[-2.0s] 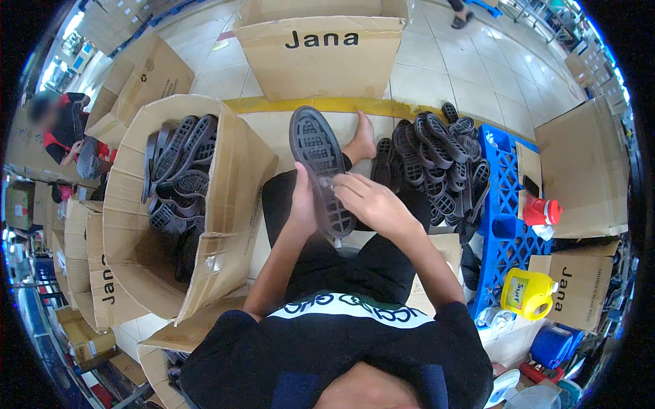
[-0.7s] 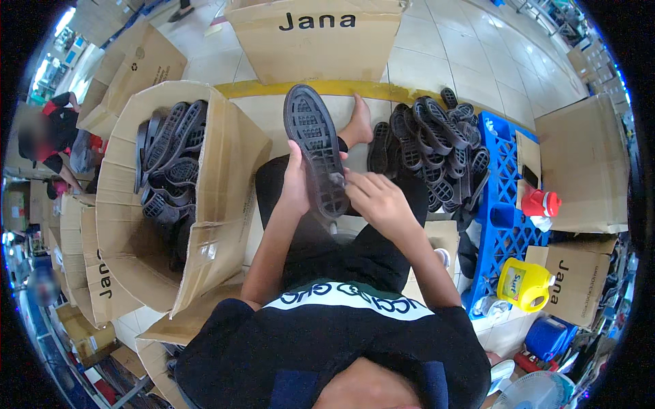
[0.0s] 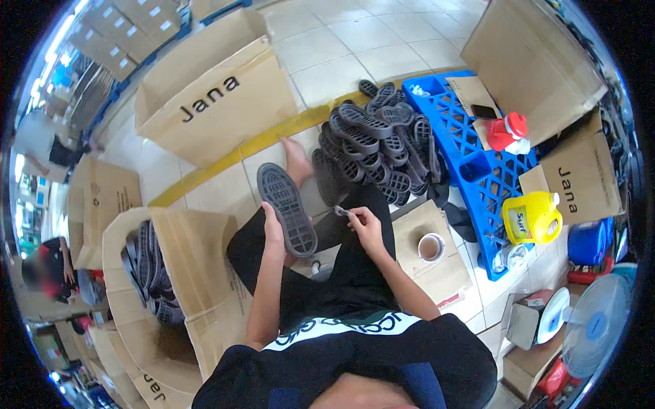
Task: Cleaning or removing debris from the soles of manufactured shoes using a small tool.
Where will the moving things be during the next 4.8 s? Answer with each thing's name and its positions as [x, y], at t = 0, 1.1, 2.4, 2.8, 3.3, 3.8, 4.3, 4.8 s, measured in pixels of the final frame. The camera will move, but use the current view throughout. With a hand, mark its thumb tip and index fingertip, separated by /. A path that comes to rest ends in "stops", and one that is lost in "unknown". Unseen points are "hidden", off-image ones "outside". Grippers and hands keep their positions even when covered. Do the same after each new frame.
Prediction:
dark rubber shoe sole: [287, 209] hidden hidden hidden hidden [413, 137] stops
dark rubber shoe sole: hidden hidden [157, 241] [114, 261] [272, 283] [320, 265] [311, 264] [309, 262]
small metal cleaning tool: [343, 212] [351, 206] [366, 197] [361, 194] [362, 207] [432, 253] [430, 252] [439, 259]
left hand: [261, 201]/[296, 198] [315, 223]/[324, 212] [137, 273]/[140, 276] [89, 265]/[85, 262] [234, 236]/[256, 237] [307, 240]/[334, 243] [289, 246]/[313, 241] [289, 245]/[313, 241]
right hand: [349, 214]/[349, 214] [357, 208]/[356, 210] [371, 198]/[370, 199] [370, 196]/[367, 197] [379, 211]/[373, 210] [434, 253]/[435, 254] [432, 252]/[433, 254] [445, 261]/[444, 263]

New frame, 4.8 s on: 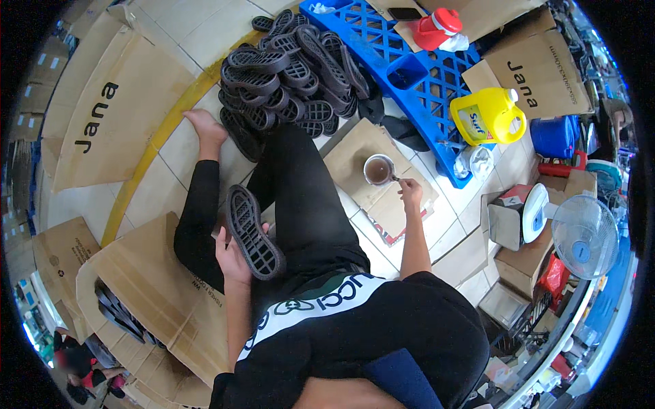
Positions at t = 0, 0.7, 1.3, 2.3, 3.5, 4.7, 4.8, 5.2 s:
dark rubber shoe sole: [254, 232] [254, 233] [248, 216] [228, 217] [198, 218] [196, 215] [193, 216] [177, 215]
small metal cleaning tool: [395, 179] [405, 183] [368, 142] [210, 165] [179, 180] [197, 205] [203, 215] [232, 238]
left hand: [223, 228]/[245, 213] [224, 230]/[245, 214] [221, 222]/[250, 202] [209, 234]/[229, 204] [175, 233]/[201, 203] [180, 230]/[192, 204] [178, 230]/[188, 206] [163, 234]/[177, 203]
right hand: [401, 180]/[401, 181] [410, 185]/[409, 185] [377, 144]/[373, 146] [222, 154]/[222, 162] [197, 179]/[190, 174] [214, 205]/[204, 201] [223, 216]/[211, 213] [253, 235]/[242, 232]

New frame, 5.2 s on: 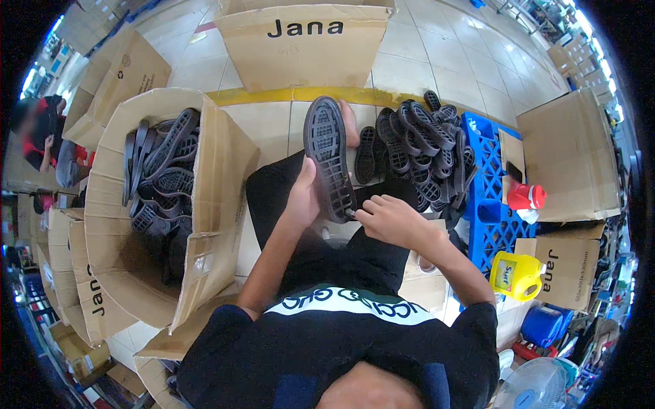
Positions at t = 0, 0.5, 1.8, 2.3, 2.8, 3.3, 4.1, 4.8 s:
dark rubber shoe sole: [330, 158] [332, 162] [332, 167] [358, 171] [458, 155] [459, 157] stops
dark rubber shoe sole: [172, 141] [172, 141] [172, 141] [172, 141] hidden hidden [171, 145] [183, 170]
small metal cleaning tool: [351, 213] [336, 193] [351, 211] [395, 202] [399, 200] [399, 199] [407, 198] [432, 235]
left hand: [306, 157]/[335, 151] [307, 159]/[339, 153] [313, 161]/[342, 163] [350, 154]/[372, 161] [467, 137]/[465, 150] [384, 179]/[383, 171] [154, 166]/[149, 172] [154, 110]/[168, 108]
right hand: [367, 225]/[366, 216] [344, 195]/[346, 187] [370, 229]/[365, 222] [399, 207]/[397, 206] [402, 206]/[399, 205] [404, 207]/[401, 207] [413, 208]/[410, 208] [436, 243]/[433, 242]

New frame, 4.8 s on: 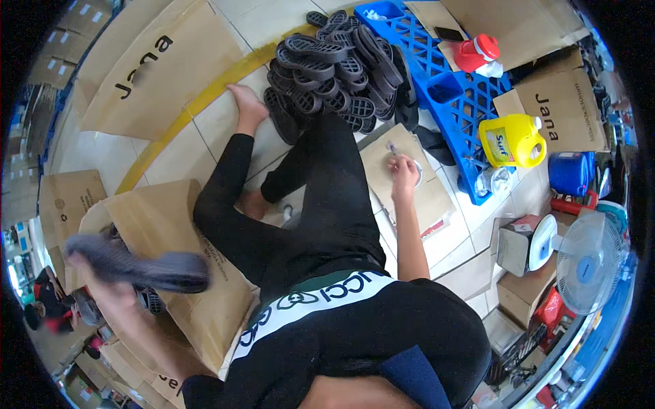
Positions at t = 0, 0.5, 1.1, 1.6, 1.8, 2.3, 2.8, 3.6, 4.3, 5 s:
dark rubber shoe sole: [138, 264] [317, 194] [306, 195] [306, 196] [308, 196] [308, 195] [300, 189] [266, 188] [226, 183] [236, 182]
small metal cleaning tool: [393, 150] [409, 178] [418, 182] [427, 186] [425, 188] [431, 194] [410, 130] [256, 132] [257, 219] [203, 134]
left hand: [84, 256]/[93, 241] [308, 187]/[319, 185] [295, 186]/[313, 183] [295, 188]/[314, 184] [296, 189]/[314, 185] [294, 189]/[316, 183] [267, 185]/[306, 176] [241, 194]/[276, 176] [201, 190]/[232, 167] [206, 191]/[239, 168]
right hand: [402, 156]/[398, 156] [412, 178]/[413, 178] [422, 183]/[423, 184] [432, 188]/[431, 190] [430, 189]/[430, 191] [435, 193]/[435, 195] [413, 138]/[409, 138] [268, 123]/[266, 133] [265, 210]/[264, 207] [224, 135]/[215, 128]

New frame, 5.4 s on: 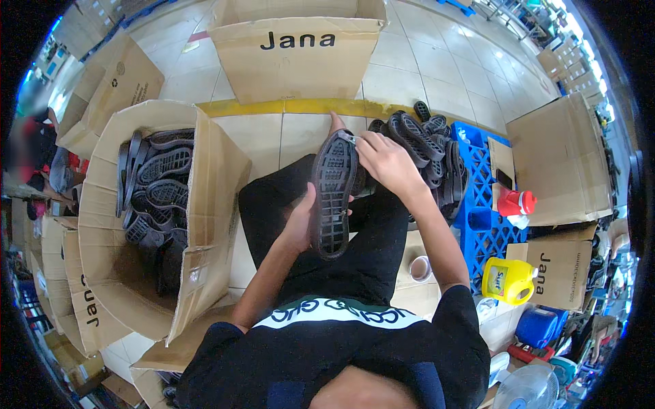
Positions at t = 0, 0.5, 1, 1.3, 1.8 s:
small metal cleaning tool: [350, 139] [341, 185] [356, 161] [364, 141] [355, 151]
right hand: [362, 154]/[361, 143] [354, 197]/[357, 191] [368, 172]/[372, 170] [372, 151]/[376, 149] [367, 163]/[368, 158]

